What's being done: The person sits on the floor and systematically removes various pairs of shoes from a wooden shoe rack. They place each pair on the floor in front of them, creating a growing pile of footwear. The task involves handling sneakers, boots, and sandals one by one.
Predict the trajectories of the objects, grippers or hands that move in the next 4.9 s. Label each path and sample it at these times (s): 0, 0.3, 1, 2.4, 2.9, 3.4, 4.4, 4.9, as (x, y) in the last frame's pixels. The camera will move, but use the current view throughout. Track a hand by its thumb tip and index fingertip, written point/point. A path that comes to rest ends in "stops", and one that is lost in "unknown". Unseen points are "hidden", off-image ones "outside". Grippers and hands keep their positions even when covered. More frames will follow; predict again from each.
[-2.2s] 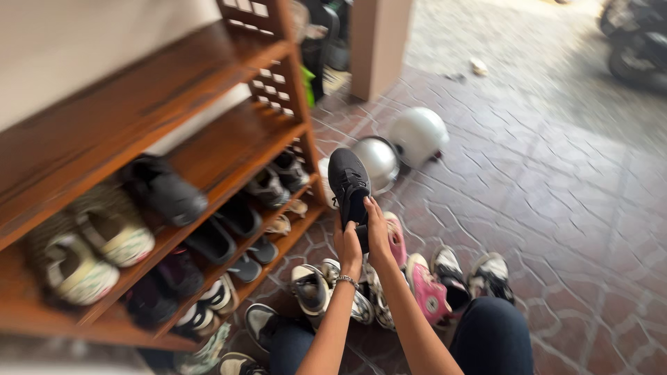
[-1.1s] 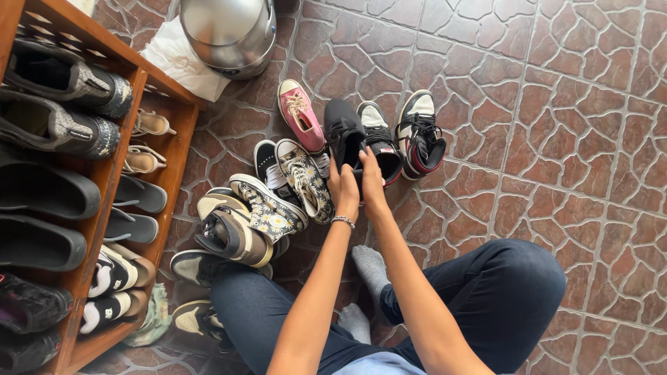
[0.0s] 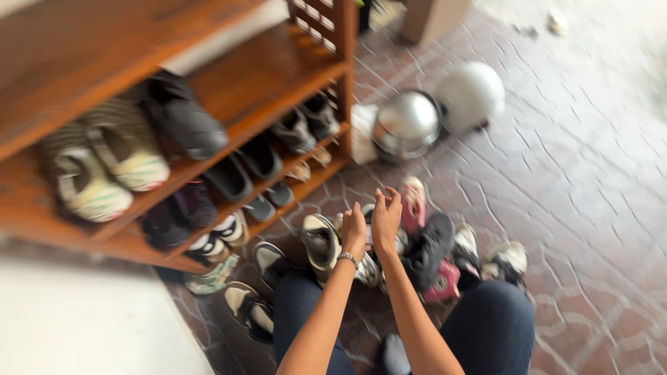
black lace-up sneaker: (185, 117) (185, 117) (149, 106) (223, 127) (366, 160) (472, 224) (497, 253) (501, 252)
left hand: (356, 203)/(358, 210) (278, 185)/(286, 189) (122, 112)/(122, 127) (241, 162)/(221, 166) (373, 205)/(351, 191) (471, 253)/(458, 238) (517, 263)/(483, 256) (503, 257)/(477, 255)
right hand: (379, 193)/(387, 189) (298, 157)/(306, 153) (130, 77)/(168, 83) (273, 145)/(264, 145) (398, 199)/(394, 184) (488, 265)/(482, 254) (528, 273)/(508, 270) (522, 267)/(536, 282)

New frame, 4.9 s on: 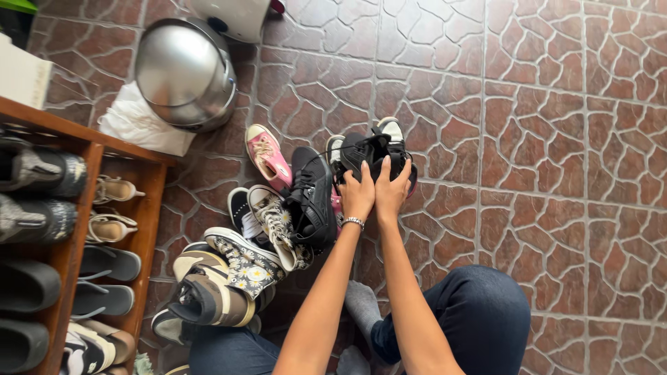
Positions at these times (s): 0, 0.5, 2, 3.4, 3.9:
black lace-up sneaker: (364, 155) (392, 159) stops
left hand: (366, 163)/(349, 170) (300, 188)/(314, 199) outside outside outside
right hand: (386, 161)/(408, 160) (322, 186)/(361, 162) outside outside (111, 345)/(94, 292)

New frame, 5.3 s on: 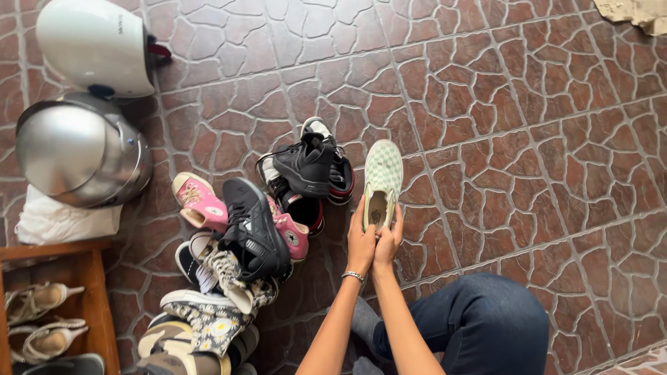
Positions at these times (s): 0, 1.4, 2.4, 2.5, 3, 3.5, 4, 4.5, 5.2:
green checkered slip-on shoe: (381, 183) (371, 224) stops
green checkered slip-on shoe: outside outside outside outside outside outside outside outside (272, 256)
left hand: (370, 226)/(363, 196) (281, 233)/(290, 218) outside outside outside outside outside outside (293, 334)/(262, 302)
right hand: (382, 229)/(396, 204) (302, 230)/(304, 211) outside outside outside outside outside outside (314, 299)/(312, 268)

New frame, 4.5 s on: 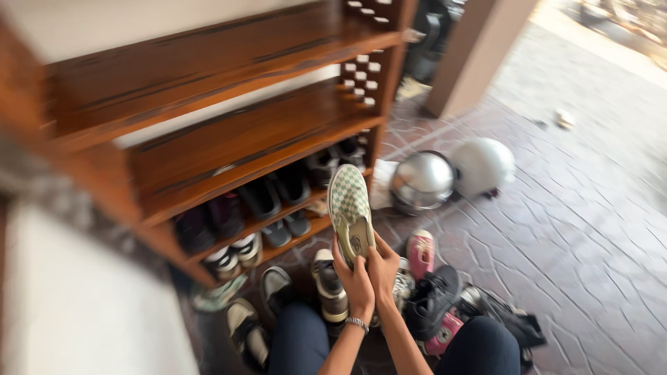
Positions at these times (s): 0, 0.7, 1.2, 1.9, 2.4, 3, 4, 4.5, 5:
green checkered slip-on shoe: (350, 214) (516, 315) outside outside outside stops
left hand: (357, 256)/(337, 233) (509, 352)/(504, 319) outside/(561, 370) outside outside (497, 314)/(505, 314) (354, 233)/(358, 229) (339, 177)/(341, 180) (335, 172)/(336, 179)
right hand: (371, 249)/(371, 229) (522, 359)/(534, 348) outside outside outside (524, 330)/(540, 324) (368, 216)/(373, 209) (345, 154)/(359, 152) (351, 157)/(359, 158)

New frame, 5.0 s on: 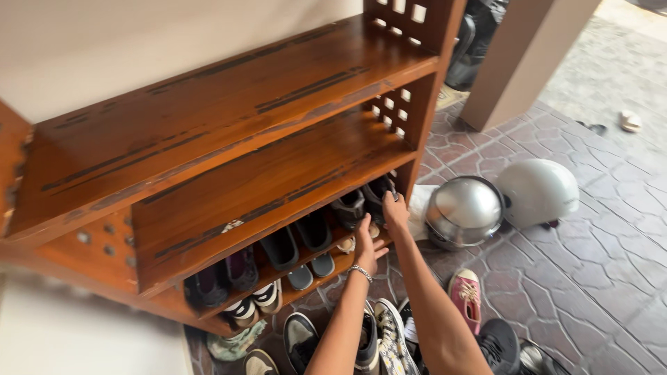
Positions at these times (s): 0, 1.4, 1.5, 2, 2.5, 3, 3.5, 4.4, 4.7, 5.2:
grey knit sneaker: (380, 195) (439, 322) (460, 335) outside outside outside outside outside stops
left hand: (367, 216)/(367, 221) (431, 369)/(428, 345) outside/(443, 352) outside outside outside outside outside (411, 315)/(422, 315) (341, 250)/(343, 251)
right hand: (387, 194)/(395, 194) (453, 368)/(456, 354) outside/(474, 366) outside outside outside outside outside (443, 321)/(448, 311) (366, 239)/(375, 233)

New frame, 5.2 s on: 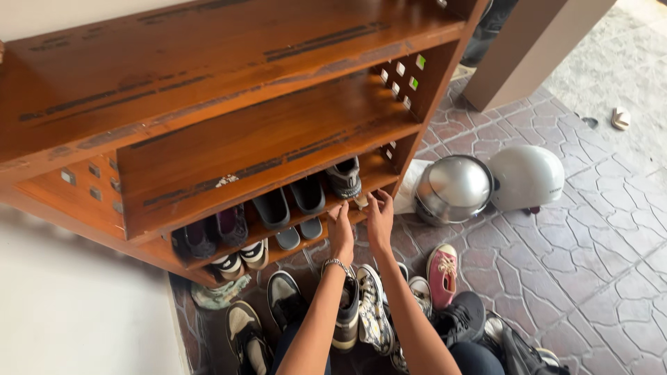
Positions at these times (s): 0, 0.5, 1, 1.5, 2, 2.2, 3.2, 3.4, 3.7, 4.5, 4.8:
grey knit sneaker: (344, 177) (343, 170) (345, 171) (353, 186) (386, 246) (420, 270) outside outside outside outside outside
left hand: (345, 204)/(345, 206) (344, 176)/(335, 184) (346, 181)/(333, 188) (359, 211)/(344, 213) (389, 281)/(372, 270) (416, 311)/(397, 287) outside outside outside outside (453, 332)/(445, 332)
right hand: (369, 195)/(377, 191) (346, 164)/(355, 165) (352, 176)/(363, 175) (369, 209)/(377, 206) (400, 278)/(407, 271) (427, 308)/(431, 297) outside outside outside outside (480, 348)/(518, 347)

